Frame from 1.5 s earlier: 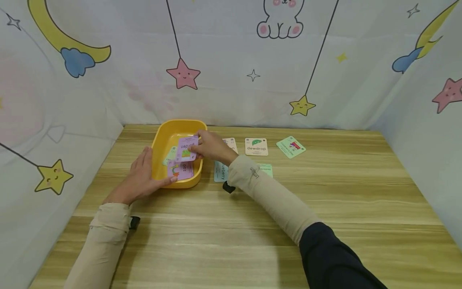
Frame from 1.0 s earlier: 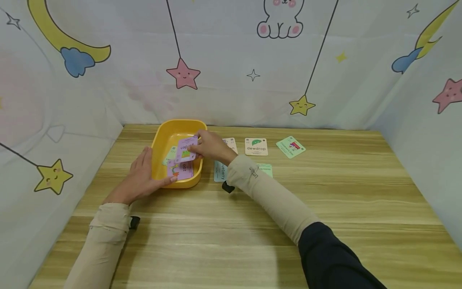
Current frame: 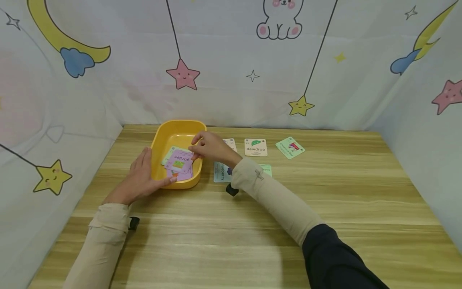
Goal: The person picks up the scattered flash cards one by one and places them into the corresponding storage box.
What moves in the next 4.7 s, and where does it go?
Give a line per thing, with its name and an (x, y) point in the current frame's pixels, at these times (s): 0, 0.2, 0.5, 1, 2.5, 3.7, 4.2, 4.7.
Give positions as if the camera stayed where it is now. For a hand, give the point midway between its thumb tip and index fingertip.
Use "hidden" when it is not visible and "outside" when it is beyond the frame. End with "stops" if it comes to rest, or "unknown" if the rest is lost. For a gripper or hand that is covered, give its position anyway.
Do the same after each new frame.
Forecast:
right hand: (188, 147) (189, 147) (202, 144) (236, 149) (283, 146) (290, 144) stops

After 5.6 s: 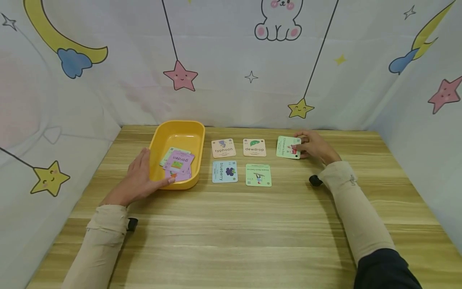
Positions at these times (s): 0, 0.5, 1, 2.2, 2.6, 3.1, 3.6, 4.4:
green treasure box flash card: (289, 147) (287, 147) (287, 147) (287, 145) (284, 144) (278, 143) (267, 141) (253, 139)
right hand: (287, 142) (286, 142) (285, 141) (285, 138) (282, 138) (276, 136) (266, 136) (251, 133)

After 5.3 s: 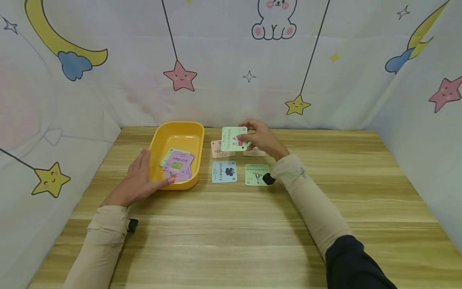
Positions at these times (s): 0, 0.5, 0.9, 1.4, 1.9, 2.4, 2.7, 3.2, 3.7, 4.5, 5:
green treasure box flash card: (235, 139) (222, 139) (214, 139) (205, 141) (199, 145) (194, 146) (192, 145) (187, 146) (189, 150) (185, 157) (185, 157)
right hand: (233, 133) (221, 132) (212, 134) (204, 135) (198, 138) (195, 139) (193, 139) (186, 140) (185, 139) (212, 140) (242, 154)

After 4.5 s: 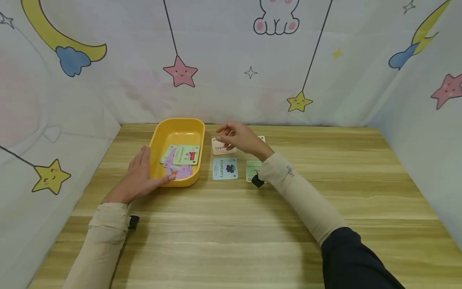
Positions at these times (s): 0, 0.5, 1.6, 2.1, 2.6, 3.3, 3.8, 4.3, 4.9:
green flash card with gymnast picture: (253, 170) (253, 170) (258, 172) (258, 172) (258, 171) (259, 164) (258, 163) (258, 160) (256, 150)
right hand: (213, 137) (243, 151) (261, 167) (259, 166) (259, 165) (259, 159) (258, 157) (257, 152) (255, 142)

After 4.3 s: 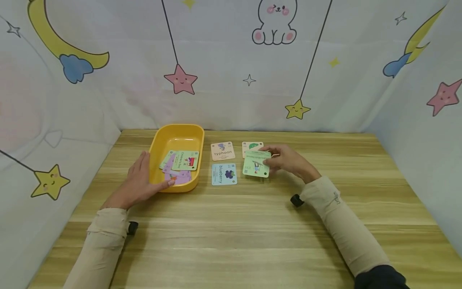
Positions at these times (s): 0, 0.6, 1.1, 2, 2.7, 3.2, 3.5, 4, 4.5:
green flash card with gymnast picture: (256, 164) (254, 154) (246, 150) (227, 149) (216, 148) (207, 147) (200, 148) (191, 150) (187, 152)
right hand: (256, 157) (254, 148) (246, 143) (229, 143) (217, 141) (208, 140) (201, 141) (193, 143) (188, 145)

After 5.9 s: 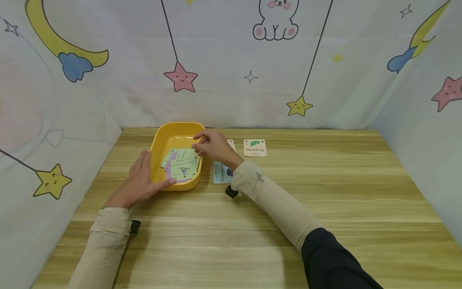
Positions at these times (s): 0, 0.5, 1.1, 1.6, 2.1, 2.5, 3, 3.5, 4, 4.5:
right hand: (190, 144) (199, 145) (232, 143) (251, 140) (255, 144) stops

